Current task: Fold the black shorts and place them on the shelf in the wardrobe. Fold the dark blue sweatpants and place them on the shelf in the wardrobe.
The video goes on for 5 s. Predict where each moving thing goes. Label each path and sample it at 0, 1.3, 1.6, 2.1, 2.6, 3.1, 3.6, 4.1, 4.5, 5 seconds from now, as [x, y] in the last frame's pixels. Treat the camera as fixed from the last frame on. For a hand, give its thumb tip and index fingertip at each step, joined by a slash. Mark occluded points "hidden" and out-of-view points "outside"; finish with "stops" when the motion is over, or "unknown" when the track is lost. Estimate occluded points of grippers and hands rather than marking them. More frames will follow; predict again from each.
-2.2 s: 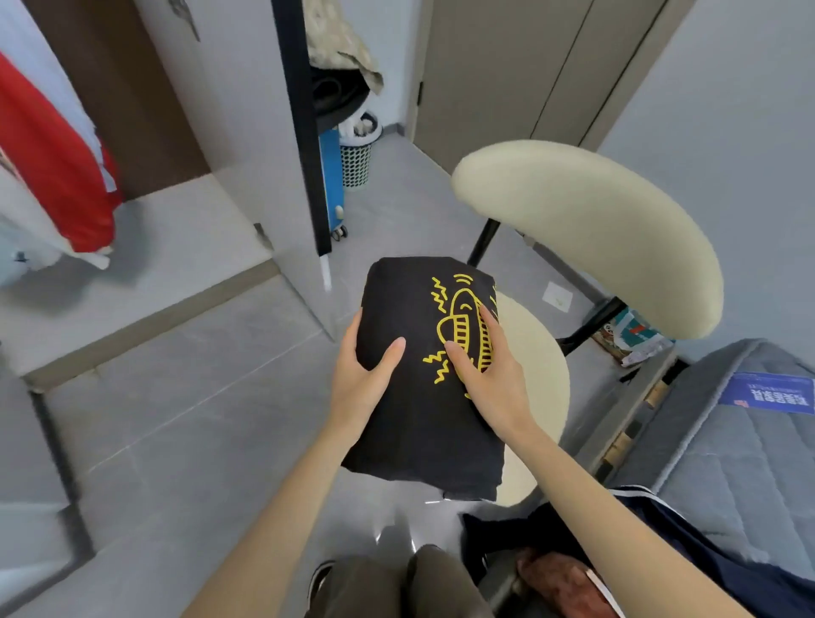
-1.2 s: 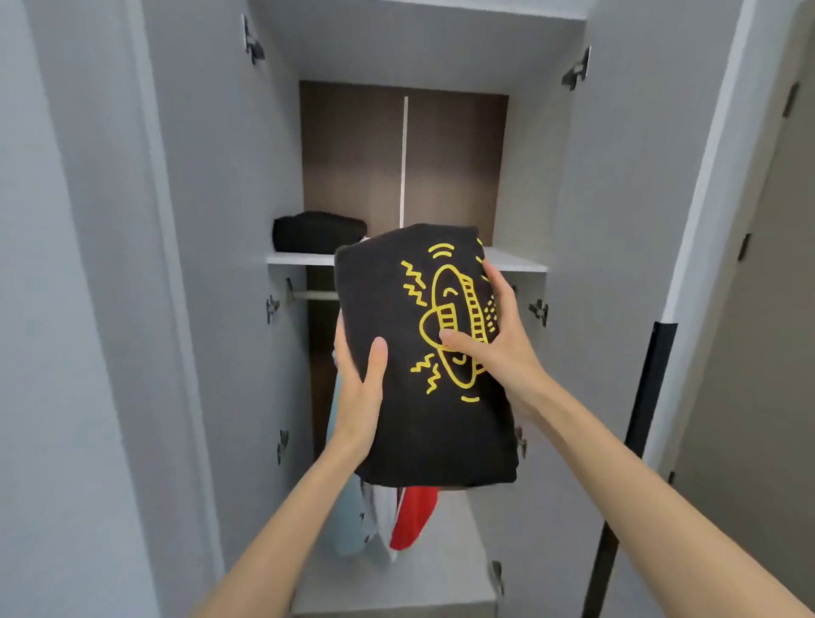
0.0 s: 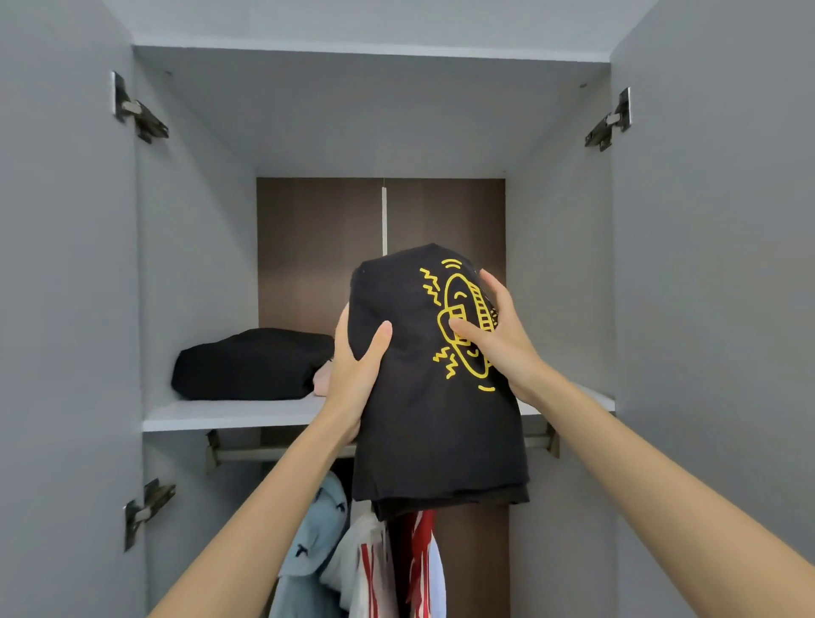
black shorts with yellow print: [433, 382] [464, 382] [464, 381] [457, 370] [464, 366] stops
left hand: [388, 319]/[357, 299] [431, 346]/[418, 332] [440, 355]/[440, 349] [437, 338]/[436, 326] [433, 350]/[432, 327] [511, 514]/[510, 457] unknown
right hand: [448, 319]/[479, 270] [458, 348]/[468, 339] [456, 348]/[452, 344] [472, 335]/[465, 326] [469, 356]/[460, 342] [590, 533]/[573, 497] unknown

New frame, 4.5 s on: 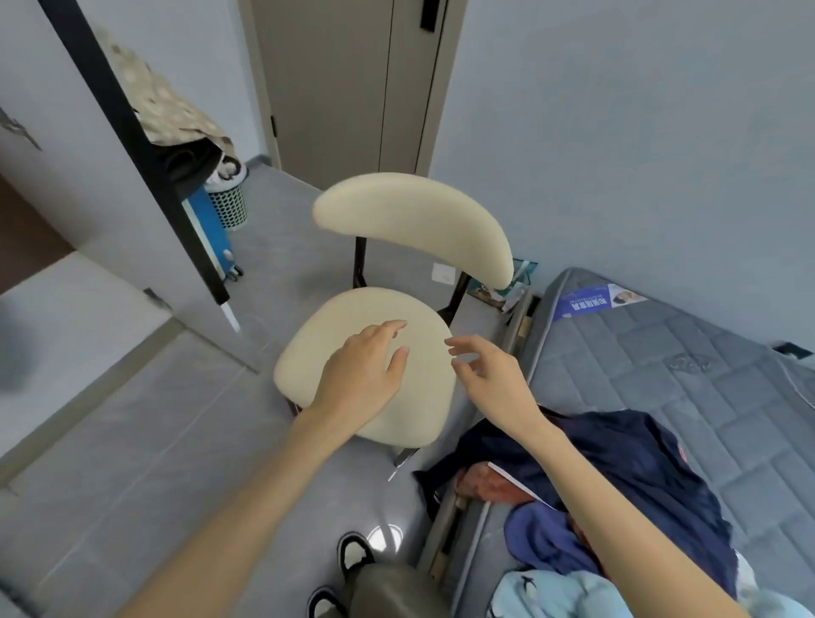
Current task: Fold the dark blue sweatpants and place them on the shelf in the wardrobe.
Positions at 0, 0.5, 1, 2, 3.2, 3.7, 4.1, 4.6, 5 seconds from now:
dark blue sweatpants with white stripes: [624, 478] [624, 478] [624, 478] [642, 517] [616, 567] [486, 545] [335, 524] [218, 568] [211, 553]
left hand: [401, 342]/[404, 315] [458, 437]/[460, 412] [596, 497]/[598, 465] [631, 498]/[637, 469] [568, 483]/[613, 455] [466, 526]/[476, 492] [260, 527]/[179, 557] [87, 617]/outside outside
right hand: [458, 360]/[445, 343] [497, 449]/[489, 430] [643, 519]/[643, 497] [708, 507]/[696, 493] [639, 520]/[623, 512] [531, 500]/[515, 527] [354, 503]/[421, 444] [229, 481]/[283, 473] [269, 413]/[279, 390]

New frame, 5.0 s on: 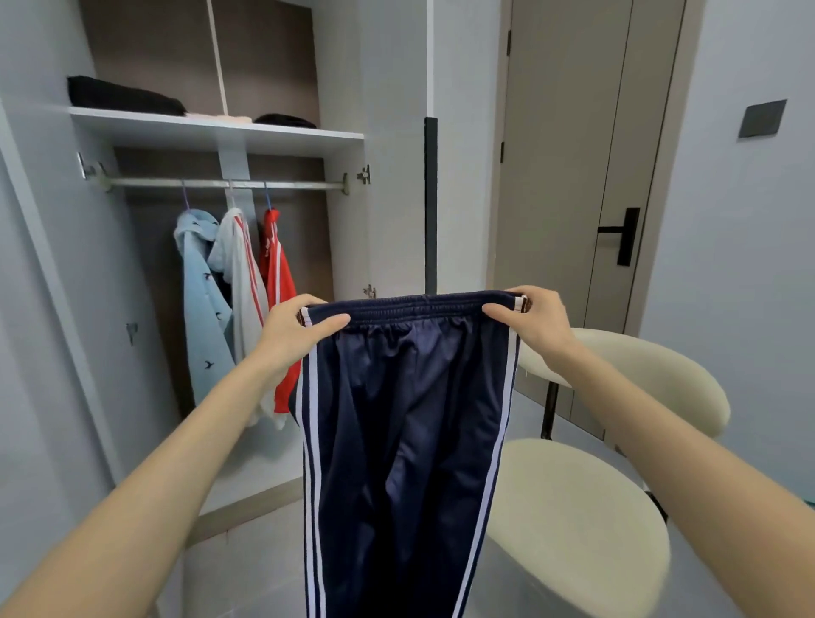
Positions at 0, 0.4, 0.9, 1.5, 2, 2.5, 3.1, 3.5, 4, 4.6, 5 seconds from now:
dark blue sweatpants with white stripes: [401, 459] [443, 434] [479, 477] [486, 487] [487, 501] [477, 513] [473, 529] [477, 519] [453, 493] [446, 449] [457, 309]
left hand: [348, 315]/[339, 314] [382, 305]/[385, 302] [466, 352]/[458, 349] [489, 355]/[465, 335] [489, 358]/[464, 348] [465, 367]/[456, 352] [459, 414]/[451, 403] [447, 390]/[457, 392] [421, 334]/[408, 345] [431, 343]/[421, 331] [457, 222]/[448, 215]
right hand: [485, 308]/[491, 306] [512, 257]/[480, 267] [505, 307]/[506, 319] [483, 344]/[503, 328] [497, 343]/[486, 378] [529, 388]/[512, 384] [501, 435]/[530, 419] [493, 409]/[519, 391] [470, 360]/[475, 353] [462, 348]/[459, 338] [480, 227]/[483, 220]

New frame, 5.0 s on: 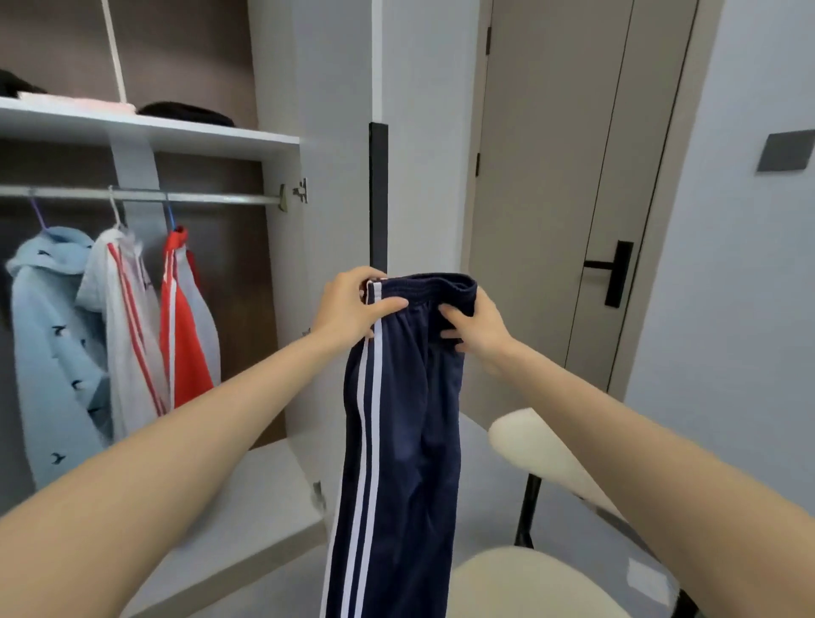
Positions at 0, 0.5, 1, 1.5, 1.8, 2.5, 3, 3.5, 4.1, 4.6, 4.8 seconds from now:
dark blue sweatpants with white stripes: [401, 452] [491, 296] [536, 506] outside outside outside outside outside outside outside outside
left hand: [407, 300]/[393, 286] [489, 133]/[477, 122] [560, 363]/[538, 344] outside outside outside outside outside outside outside outside
right hand: [444, 301]/[448, 288] [534, 153]/[539, 129] [597, 370]/[594, 349] outside outside outside outside outside outside outside outside

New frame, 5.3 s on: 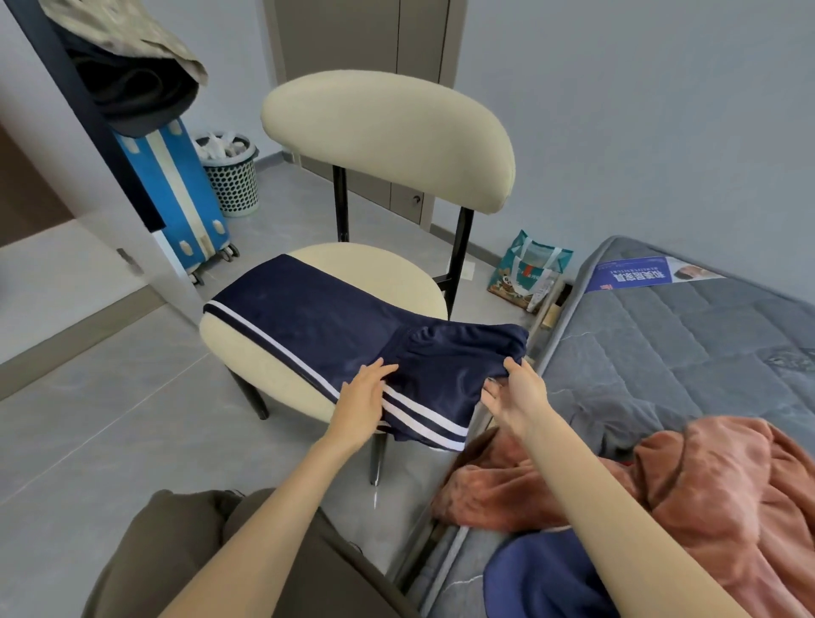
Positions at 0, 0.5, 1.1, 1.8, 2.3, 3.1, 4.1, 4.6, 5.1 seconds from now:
dark blue sweatpants with white stripes: [372, 342] [326, 310] [307, 320] [334, 336] [335, 332] [336, 332] [338, 329] [342, 326] [346, 332]
left hand: [378, 385]/[398, 364] [358, 347]/[322, 340] [292, 346]/[304, 351] [324, 373]/[318, 384] [299, 325]/[279, 342] [335, 340]/[317, 315] [353, 412]/[362, 371] [346, 405]/[356, 362] [362, 411]/[378, 377]
right hand: [501, 360]/[495, 347] [377, 247]/[370, 246] [377, 301]/[403, 287] [439, 329]/[442, 329] [393, 303]/[404, 318] [362, 332]/[362, 311] [423, 357]/[426, 364] [441, 355]/[452, 358] [454, 353]/[451, 354]

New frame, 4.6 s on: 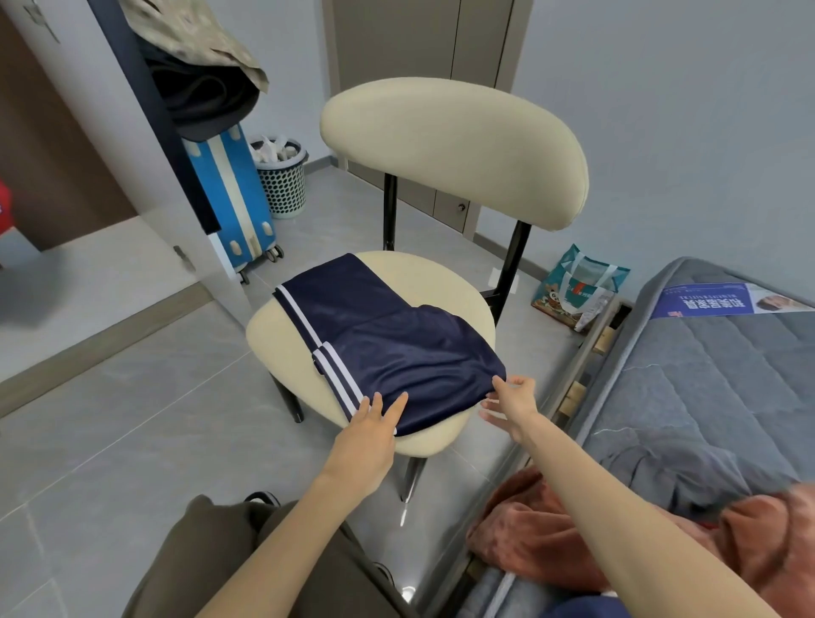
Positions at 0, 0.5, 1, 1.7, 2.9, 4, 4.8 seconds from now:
dark blue sweatpants with white stripes: [388, 342] [394, 350] [407, 364] [362, 319] [349, 327] [345, 336] [343, 324]
left hand: [390, 426]/[402, 381] [408, 437]/[425, 400] [395, 405]/[411, 384] [294, 282]/[297, 273] [396, 347]/[394, 326] [371, 411]/[396, 365] [359, 367]/[361, 352]
right hand: [490, 379]/[502, 383] [507, 380]/[503, 380] [523, 331]/[517, 348] [391, 235]/[385, 242] [425, 343]/[431, 343] [440, 355]/[436, 354] [456, 312]/[444, 295]

